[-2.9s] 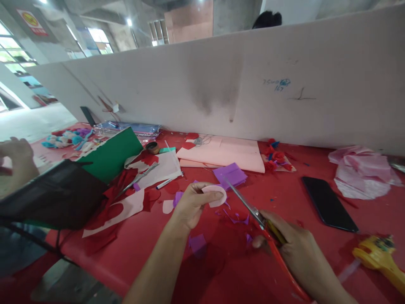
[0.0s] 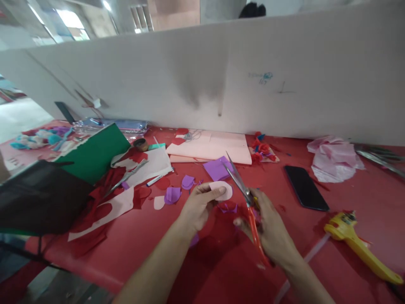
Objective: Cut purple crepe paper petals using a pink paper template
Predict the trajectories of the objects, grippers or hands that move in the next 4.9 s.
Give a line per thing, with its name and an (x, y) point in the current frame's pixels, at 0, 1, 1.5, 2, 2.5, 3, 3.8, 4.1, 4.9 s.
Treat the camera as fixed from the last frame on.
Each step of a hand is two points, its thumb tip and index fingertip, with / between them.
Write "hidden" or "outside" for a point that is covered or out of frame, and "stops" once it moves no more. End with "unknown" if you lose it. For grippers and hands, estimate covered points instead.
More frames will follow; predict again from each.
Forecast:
scissors with red and yellow handles: (249, 199) (251, 196) (262, 206) (256, 191) stops
larger pink petal template: (222, 190) (224, 195) (233, 209) (240, 203) (245, 201) (241, 196) (249, 197) (247, 198) (244, 200)
stack of purple petals: hidden hidden hidden hidden (232, 200) (227, 198) (234, 200) (237, 199) (216, 194)
left hand: (226, 189)/(225, 188) (231, 198)/(228, 198) (236, 212)/(233, 199) (239, 205)/(237, 198) (231, 195)/(226, 197) (228, 195)/(224, 194) (238, 198)/(233, 190) (235, 196)/(233, 193) (214, 193)/(215, 187)
right hand: (236, 214)/(244, 194) (249, 205)/(252, 198) (257, 207)/(259, 204) (247, 200)/(248, 198) (253, 197)/(253, 200) (249, 202)/(244, 197) (242, 203)/(244, 209) (242, 202)/(245, 203) (248, 201)/(247, 200)

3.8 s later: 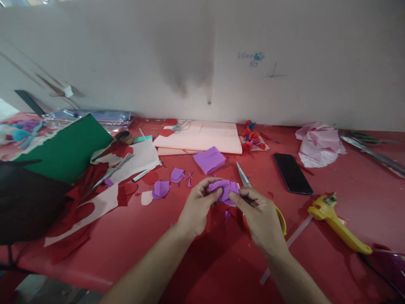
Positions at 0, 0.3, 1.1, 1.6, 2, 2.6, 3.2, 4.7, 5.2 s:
larger pink petal template: (238, 187) (236, 188) (231, 192) (234, 191) (236, 191) (240, 188) (242, 187) (235, 192) (235, 193)
stack of purple petals: (223, 191) (226, 190) (206, 186) (159, 177) (133, 172) (162, 173) stops
stack of purple petals: (161, 189) (161, 189) (161, 189) (147, 182) (136, 177) (163, 177) (160, 179) stops
single purple crepe piece: (181, 235) (181, 235) (181, 235) (181, 235) (181, 235) (181, 235) hidden (187, 206) (205, 194)
left hand: (226, 189)/(222, 181) (224, 187)/(222, 184) (202, 186)/(203, 179) unknown
right hand: (231, 193)/(233, 199) (231, 193)/(234, 193) (237, 192)/(236, 190) (236, 192)/(236, 192) (238, 192)/(237, 192) (241, 191)/(240, 189) (245, 189)/(244, 185) (238, 191)/(238, 182) (239, 189)/(240, 184)

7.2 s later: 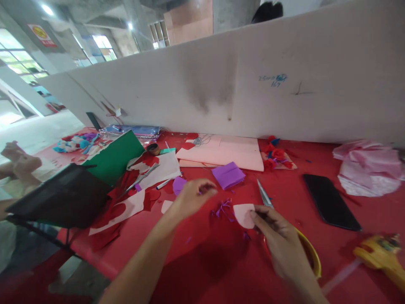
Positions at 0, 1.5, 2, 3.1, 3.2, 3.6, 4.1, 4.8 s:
larger pink petal template: (244, 215) (154, 214) stops
folded purple crepe paper: (228, 175) hidden (216, 210) (225, 207) (225, 206) (226, 207) (231, 212) (230, 213)
left hand: (214, 193)/(217, 191) (150, 217)/(151, 206) (211, 211)/(211, 195) (223, 203)/(220, 193) (224, 204)/(221, 194) (224, 204)/(222, 196) (227, 208)/(223, 200) (228, 205)/(230, 202)

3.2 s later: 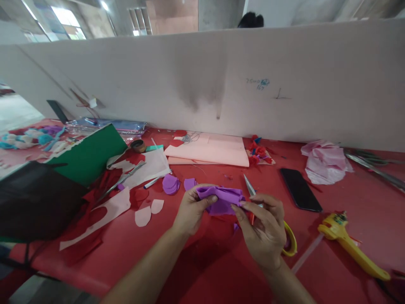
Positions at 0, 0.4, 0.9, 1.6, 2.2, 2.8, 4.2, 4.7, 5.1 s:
smaller pink petal template: (157, 206) (157, 206) (157, 206) (157, 206) (157, 206) (157, 206) (151, 168) (233, 204) (233, 209)
folded purple crepe paper: (220, 199) (221, 200) (226, 204) (223, 206) (213, 213) (105, 297) (102, 259) (204, 210) (224, 209)
left hand: (219, 197)/(215, 188) (219, 197)/(216, 190) (222, 201)/(217, 194) (223, 198)/(223, 195) (216, 205)/(216, 200) (118, 275)/(123, 267) (107, 248)/(115, 237) (208, 201)/(208, 196) (225, 201)/(223, 198)
right hand: (238, 207)/(241, 205) (236, 208)/(234, 208) (239, 198)/(238, 195) (235, 197)/(237, 190) (229, 201)/(234, 194) (156, 206)/(158, 201) (147, 170)/(151, 168) (228, 199)/(229, 199) (229, 207)/(235, 208)

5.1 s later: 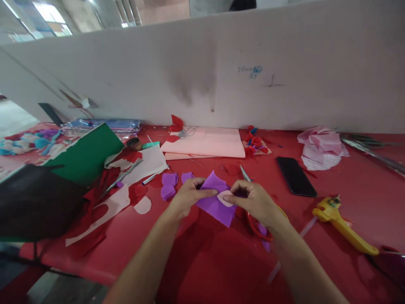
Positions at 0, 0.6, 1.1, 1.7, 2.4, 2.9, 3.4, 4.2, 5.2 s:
larger pink petal template: (143, 205) (143, 205) (143, 205) (143, 205) (143, 205) (143, 205) (170, 199) (222, 188) (210, 184)
smaller pink petal template: (225, 198) (227, 189) (225, 188) (223, 196) (218, 204) stops
folded purple crepe paper: (216, 198) (215, 182) (213, 184) (215, 206) (182, 159) (171, 154) (120, 149) (222, 177) (215, 174)
left hand: (218, 191)/(217, 188) (214, 184)/(212, 180) (215, 183)/(216, 180) (214, 198)/(210, 193) (177, 169)/(169, 168) (166, 167)/(165, 165) (122, 162)/(125, 155) (223, 201)/(225, 186) (213, 186)/(212, 180)
right hand: (222, 196)/(229, 197) (227, 186)/(234, 189) (224, 186)/(231, 189) (220, 192)/(226, 192) (212, 212)/(208, 203) (170, 220)/(162, 222) (151, 207)/(144, 204) (226, 189)/(228, 191) (230, 187)/(229, 186)

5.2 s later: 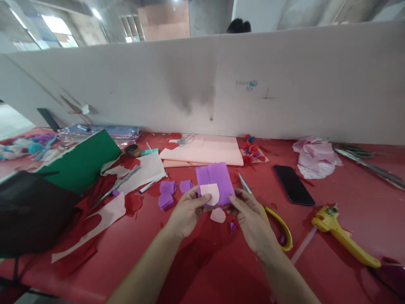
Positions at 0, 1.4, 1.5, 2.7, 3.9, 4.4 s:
larger pink petal template: (210, 193) (214, 197) (214, 196) (203, 213) hidden (216, 192)
folded purple crepe paper: (215, 182) (221, 187) (222, 187) (232, 196) (227, 195) (228, 190)
left hand: (214, 195)/(213, 189) (217, 197)/(218, 193) (216, 195)/(217, 193) (224, 206)/(227, 195) (216, 208)/(223, 192) (217, 197)/(219, 194)
right hand: (231, 196)/(229, 195) (223, 201)/(223, 193) (222, 202)/(222, 194) (224, 204)/(225, 195) (235, 203)/(228, 202) (236, 197)/(256, 181)

